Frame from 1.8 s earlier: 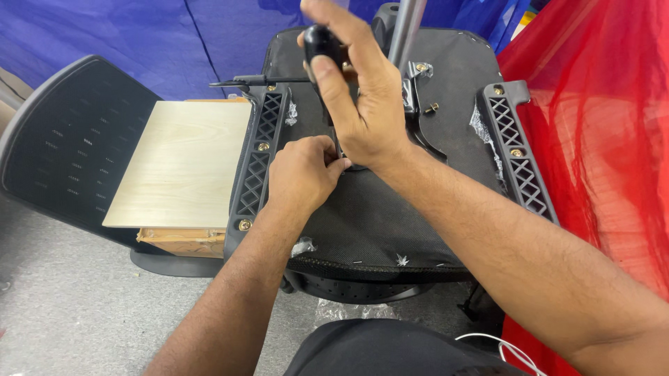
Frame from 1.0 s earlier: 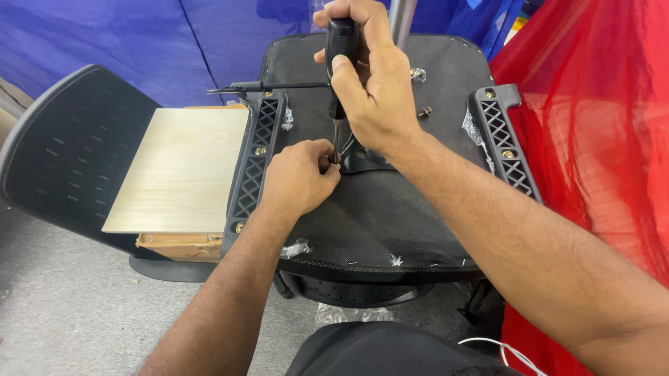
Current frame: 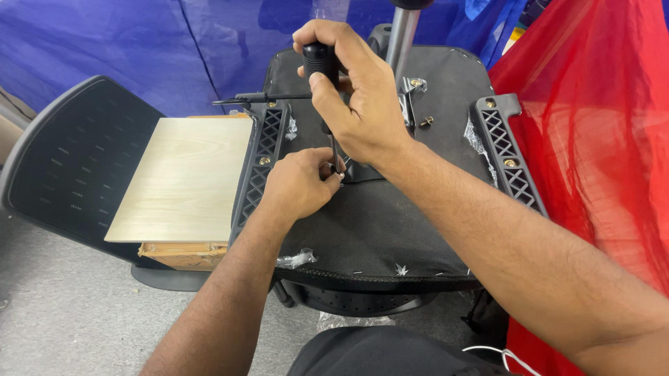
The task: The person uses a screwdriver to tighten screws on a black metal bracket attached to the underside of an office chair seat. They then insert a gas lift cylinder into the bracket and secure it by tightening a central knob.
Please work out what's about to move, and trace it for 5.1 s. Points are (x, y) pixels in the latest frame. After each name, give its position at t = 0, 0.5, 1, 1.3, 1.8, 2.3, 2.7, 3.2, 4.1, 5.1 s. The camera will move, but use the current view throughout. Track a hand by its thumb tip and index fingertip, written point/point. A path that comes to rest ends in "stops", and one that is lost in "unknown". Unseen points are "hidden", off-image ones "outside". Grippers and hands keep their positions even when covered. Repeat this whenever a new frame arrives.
right hand: (308, 84)/(299, 35) (302, 82)/(299, 27) (303, 80)/(307, 38) (302, 72)/(306, 42) (322, 64)/(317, 26) (313, 70)/(317, 31) (312, 80)/(314, 37) (314, 74)/(315, 27) (319, 73)/(313, 27) (310, 76)/(315, 26)

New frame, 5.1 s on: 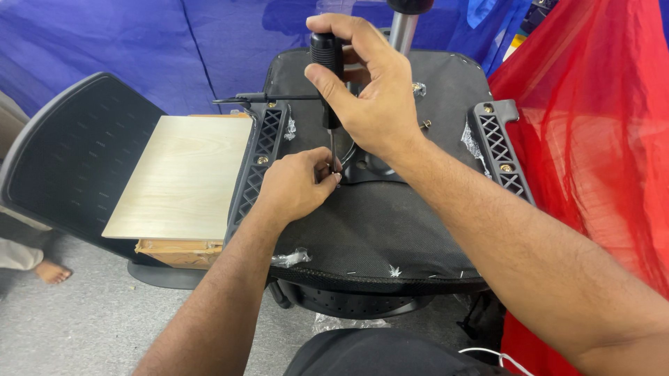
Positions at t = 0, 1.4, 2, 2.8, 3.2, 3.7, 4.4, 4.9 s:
black-handled screwdriver: (330, 102) (428, 122) (447, 167) stops
right hand: (310, 74)/(315, 25) (417, 73)/(430, 32) (421, 142)/(431, 102) (427, 135)/(438, 100) (426, 139)/(438, 104) stops

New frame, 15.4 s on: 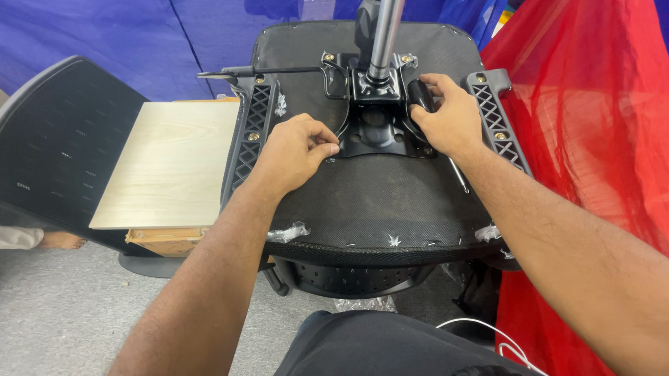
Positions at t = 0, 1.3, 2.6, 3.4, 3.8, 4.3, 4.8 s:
brass-colored screw: (333, 147) (315, 125) (311, 110) (332, 126) stops
small metal washer: hidden (326, 148) (323, 159) (336, 126) stops
left hand: (338, 150)/(332, 145) (317, 111)/(314, 118) (308, 107)/(315, 104) (332, 131)/(328, 126) (333, 131)/(328, 126) (333, 131)/(323, 129) (332, 129)/(329, 127)
right hand: (415, 111)/(424, 78) (415, 110)/(426, 75) (327, 162)/(323, 155) (333, 129)/(330, 130) (330, 130)/(329, 126) (329, 131)/(326, 128) (335, 129)/(331, 127)

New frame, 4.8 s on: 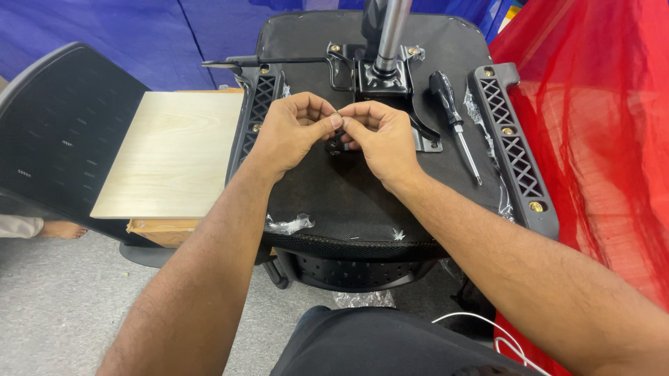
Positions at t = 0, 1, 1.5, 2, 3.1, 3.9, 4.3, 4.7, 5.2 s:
black-handled screwdriver: (456, 124) (456, 124) (456, 124) (463, 102) hidden hidden hidden hidden hidden
left hand: (339, 118)/(336, 116) (340, 121)/(337, 117) (339, 119)/(332, 112) (335, 108)/(321, 91) (355, 103)/(351, 63) (355, 106)/(351, 66) stops
right hand: (343, 118)/(339, 116) (346, 126)/(344, 112) (426, 97)/(423, 80) (442, 85)/(460, 44) outside outside outside outside outside

